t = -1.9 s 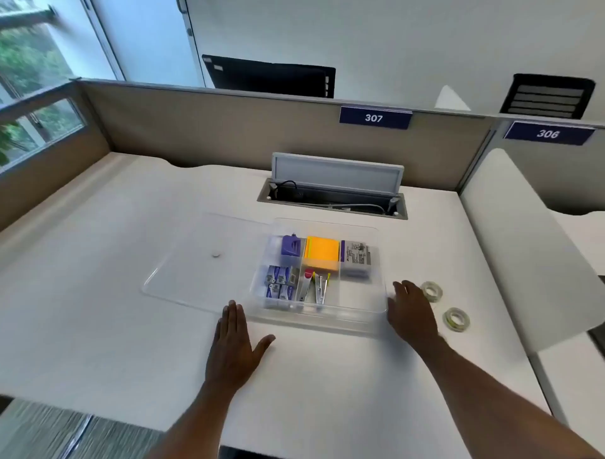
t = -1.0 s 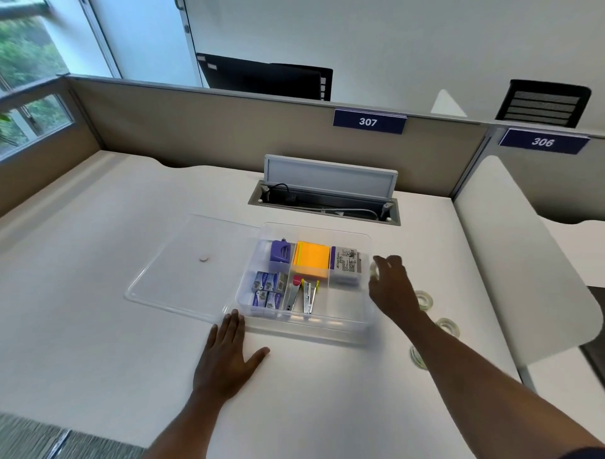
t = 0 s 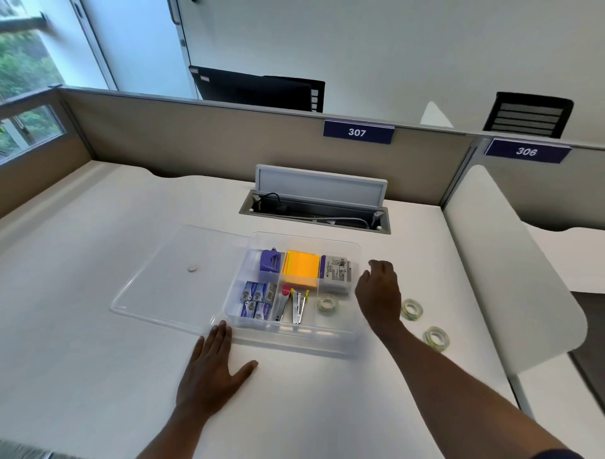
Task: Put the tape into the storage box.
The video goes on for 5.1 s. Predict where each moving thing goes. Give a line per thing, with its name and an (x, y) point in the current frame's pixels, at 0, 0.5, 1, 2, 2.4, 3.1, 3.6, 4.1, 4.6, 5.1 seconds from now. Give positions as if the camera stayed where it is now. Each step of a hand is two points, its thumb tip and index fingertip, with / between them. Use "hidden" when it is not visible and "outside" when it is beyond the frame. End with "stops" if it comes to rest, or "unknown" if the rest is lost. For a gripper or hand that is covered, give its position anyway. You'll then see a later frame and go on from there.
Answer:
clear tape roll: (411, 309) (371, 300) (331, 291) (328, 320) stops
clear tape roll: (436, 339) (436, 339) (436, 339) (436, 339) (399, 319) (338, 286) (341, 301) (341, 301) hidden hidden
clear tape roll: (413, 364) (413, 364) (413, 364) (413, 364) (413, 364) (413, 364) (413, 364) (416, 366) (342, 301) (339, 318)
right hand: (369, 277)/(370, 272) (407, 303)/(409, 302) (333, 296)/(327, 284) (401, 283)/(400, 278) (425, 330)/(431, 328) (337, 293)/(333, 280) (389, 304)/(394, 301) (403, 347)/(403, 342) (347, 301)/(342, 292) (344, 296)/(340, 286)

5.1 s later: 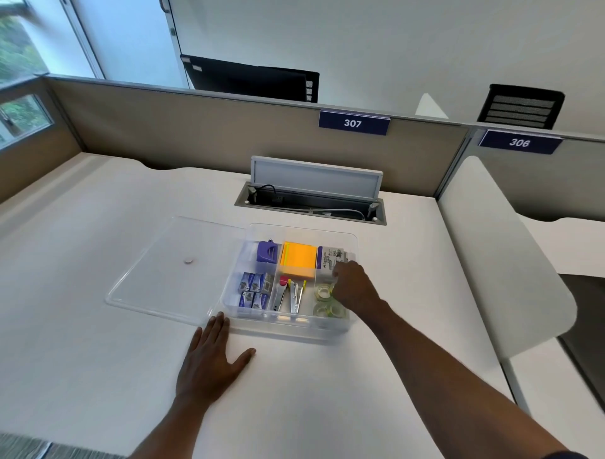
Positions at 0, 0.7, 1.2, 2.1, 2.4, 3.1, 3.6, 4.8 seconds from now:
clear tape roll: (337, 307) hidden hidden hidden hidden hidden hidden (323, 307)
right hand: (340, 286)/(336, 276) (334, 289)/(335, 283) (328, 286)/(334, 277) (321, 292)/(329, 273) (319, 293)/(328, 275) (317, 294)/(326, 283) (329, 301)/(329, 296) (330, 300)/(335, 294)

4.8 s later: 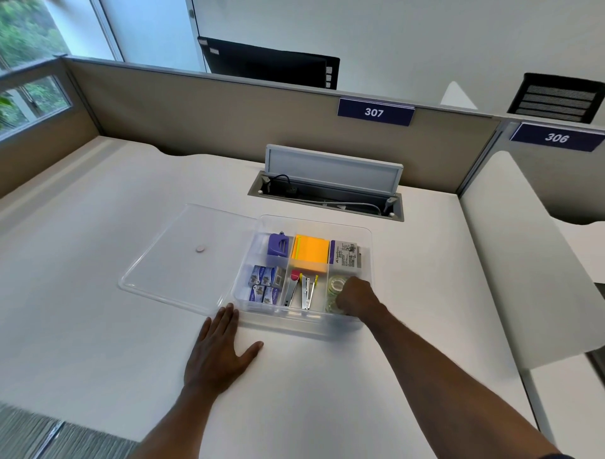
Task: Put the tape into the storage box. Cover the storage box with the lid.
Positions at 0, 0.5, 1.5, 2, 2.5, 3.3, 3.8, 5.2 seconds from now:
clear plastic lid: (197, 256) (197, 256) (197, 256) (197, 256) (186, 248) (183, 245) (183, 218) (317, 169)
left hand: (258, 342)/(233, 308) (257, 342)/(232, 307) (257, 342)/(231, 307) (251, 337)/(236, 309) (199, 298)/(205, 299) (152, 249)/(139, 249) (136, 234)/(138, 241) (267, 180)/(278, 174)
right hand: (341, 297)/(347, 292) (341, 300)/(349, 290) (342, 290)/(345, 284) (301, 253)/(304, 264) (218, 248)/(224, 259) (204, 260)/(203, 263) (216, 221)/(206, 218) (388, 155)/(368, 165)

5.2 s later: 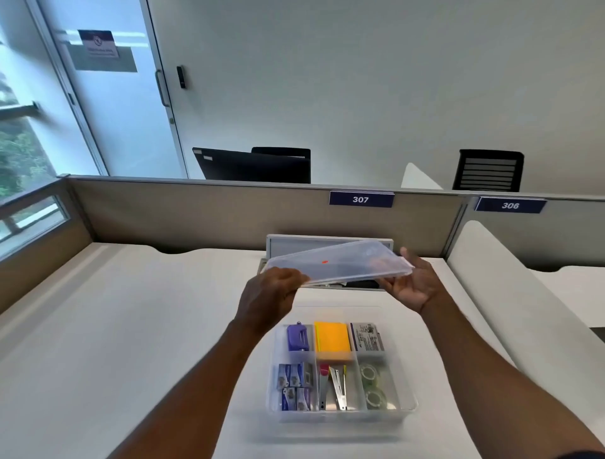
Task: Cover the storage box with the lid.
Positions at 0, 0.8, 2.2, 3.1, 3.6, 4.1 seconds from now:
clear plastic lid: (336, 264) (338, 337) (337, 356) stops
left hand: (298, 284)/(309, 277) (274, 341)/(275, 346) (271, 363)/(268, 351) (281, 335)/(270, 323) (275, 320)/(277, 315) (279, 317)/(276, 309)
right hand: (397, 247)/(377, 254) (391, 333)/(394, 331) (400, 355)/(399, 341) (398, 334)/(397, 336) (381, 319)/(382, 303) (383, 319)/(383, 304)

